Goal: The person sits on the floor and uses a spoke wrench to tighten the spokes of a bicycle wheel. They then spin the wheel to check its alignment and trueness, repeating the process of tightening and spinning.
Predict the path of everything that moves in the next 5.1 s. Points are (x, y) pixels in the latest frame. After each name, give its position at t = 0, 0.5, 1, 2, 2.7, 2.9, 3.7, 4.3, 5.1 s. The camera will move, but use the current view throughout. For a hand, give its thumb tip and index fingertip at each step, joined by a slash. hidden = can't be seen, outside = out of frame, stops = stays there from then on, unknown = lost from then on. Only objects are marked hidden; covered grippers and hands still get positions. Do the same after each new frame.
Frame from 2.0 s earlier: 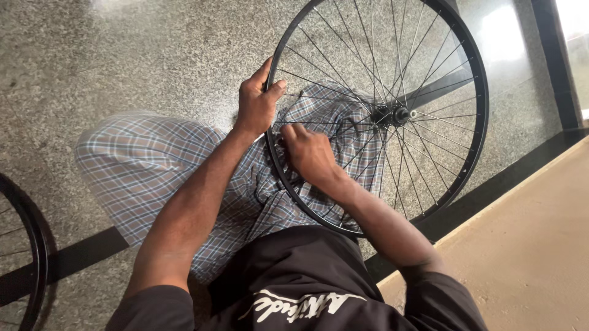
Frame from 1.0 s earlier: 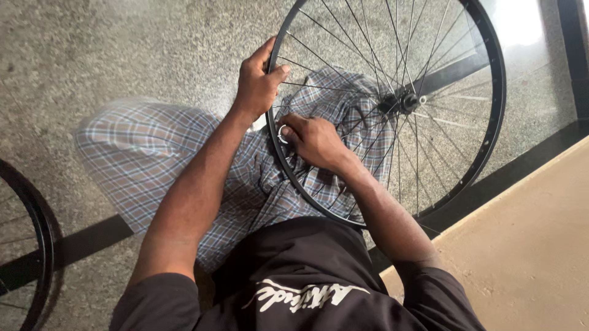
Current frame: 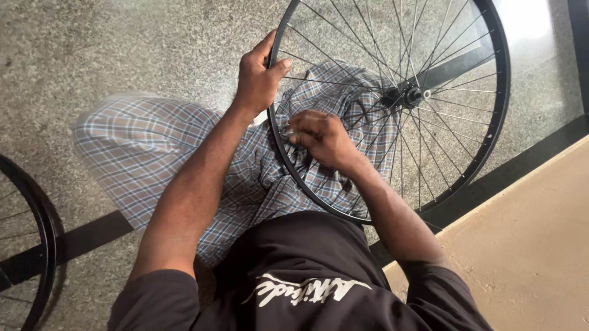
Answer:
small round metal spoke wrench: (289, 131) (282, 126) (291, 132) (282, 126) (288, 128) (301, 123) (289, 132) (290, 132) (296, 133)
right hand: (290, 136)/(289, 131) (280, 121)/(286, 126) (292, 149)/(284, 120) (282, 116)/(285, 113) (285, 124)/(286, 125) (297, 119)/(301, 115) (297, 135)/(291, 131) (295, 138)/(292, 124) (298, 130)/(299, 122)

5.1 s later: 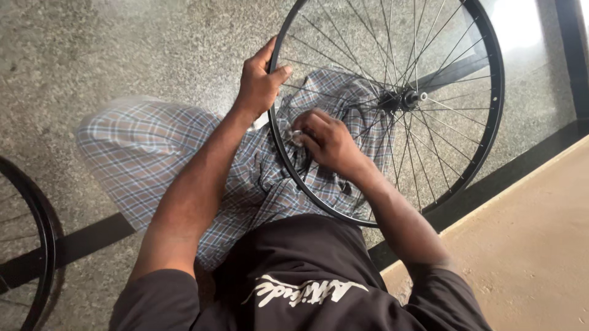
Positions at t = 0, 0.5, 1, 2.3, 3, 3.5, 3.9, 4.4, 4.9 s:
right hand: (296, 134)/(298, 126) (286, 139)/(285, 129) (288, 139)/(289, 124) (288, 129)/(290, 124) (291, 147)/(287, 126) (295, 152)/(293, 129) (295, 126)/(296, 123) (285, 148)/(282, 126) (286, 142)/(291, 134)

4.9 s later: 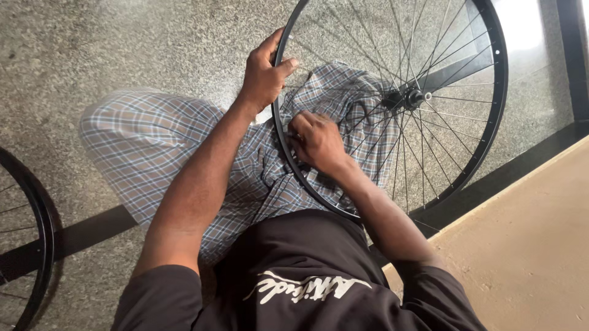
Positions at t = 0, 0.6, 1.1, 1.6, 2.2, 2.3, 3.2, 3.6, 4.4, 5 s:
small round metal spoke wrench: (294, 131) (293, 119) (300, 127) (295, 133) (300, 133) (300, 135) (295, 123) (294, 119) (296, 123) (289, 121)
right hand: (291, 136)/(296, 128) (294, 115)/(292, 108) (297, 127)/(302, 122) (301, 146)/(304, 138) (311, 138)/(306, 136) (305, 143)/(303, 128) (291, 127)/(293, 120) (294, 131)/(296, 118) (293, 130)/(296, 114) (288, 134)/(285, 109)

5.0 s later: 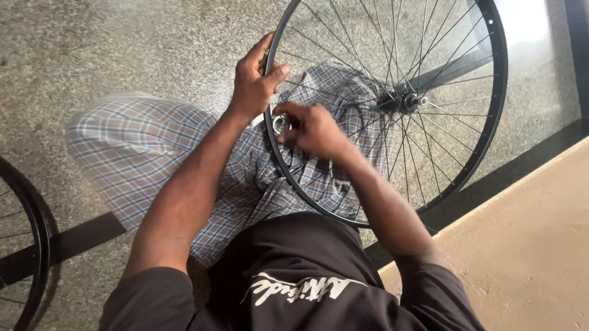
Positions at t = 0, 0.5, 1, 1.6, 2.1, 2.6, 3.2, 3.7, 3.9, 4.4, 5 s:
small round metal spoke wrench: (281, 124) (293, 152) (295, 143) (290, 141) (289, 139) (295, 138) (288, 130) (287, 143) (294, 139) (287, 141) (289, 120)
left hand: (287, 69)/(273, 30) (289, 65)/(282, 26) (295, 67)/(285, 25) (289, 74)/(279, 35) (293, 71)/(280, 31) (286, 64)/(273, 22) (292, 68)/(281, 26) (287, 65)/(275, 24) (290, 64)/(278, 21) (287, 69)/(276, 29) (287, 70)/(276, 29)
right hand: (280, 138)/(277, 112) (298, 158)/(292, 138) (299, 140)/(297, 132) (289, 154)/(292, 147) (290, 139)/(289, 125) (294, 138)/(300, 133) (287, 138)/(285, 118) (288, 148)/(293, 142) (295, 142)/(293, 135) (292, 146)/(296, 141) (288, 120)/(286, 110)

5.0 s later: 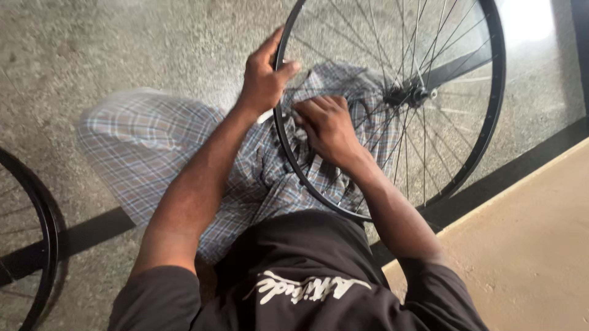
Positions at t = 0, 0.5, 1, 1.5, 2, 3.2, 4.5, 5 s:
small round metal spoke wrench: (296, 116) (297, 133) (294, 127) (303, 127) (289, 126) (292, 130) (294, 140) (305, 124)
right hand: (295, 116)/(293, 105) (299, 146)/(299, 139) (294, 122)/(298, 113) (300, 128)/(308, 122) (286, 132)/(286, 119) (293, 139)/(289, 123) (298, 148)/(294, 132) (305, 125)/(308, 119)

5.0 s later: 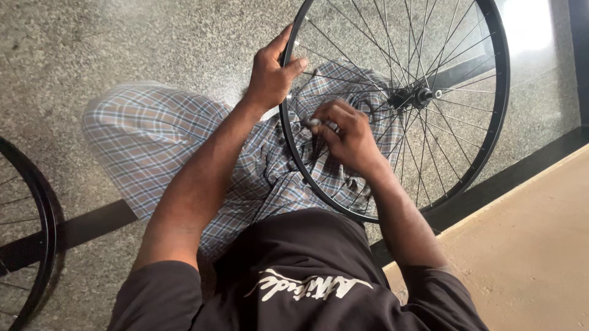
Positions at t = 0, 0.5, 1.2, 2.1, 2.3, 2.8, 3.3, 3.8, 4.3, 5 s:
small round metal spoke wrench: (311, 123) (297, 131) (322, 120) (306, 131) (305, 129) (300, 128) (309, 120) (293, 115) (300, 133) (296, 120)
right hand: (311, 124)/(313, 118) (297, 133)/(292, 119) (317, 118)/(325, 117) (308, 142)/(306, 129) (310, 136)/(309, 123) (303, 125)/(308, 120) (309, 121)/(314, 115) (290, 120)/(291, 108) (301, 137)/(303, 128) (295, 130)/(295, 109)

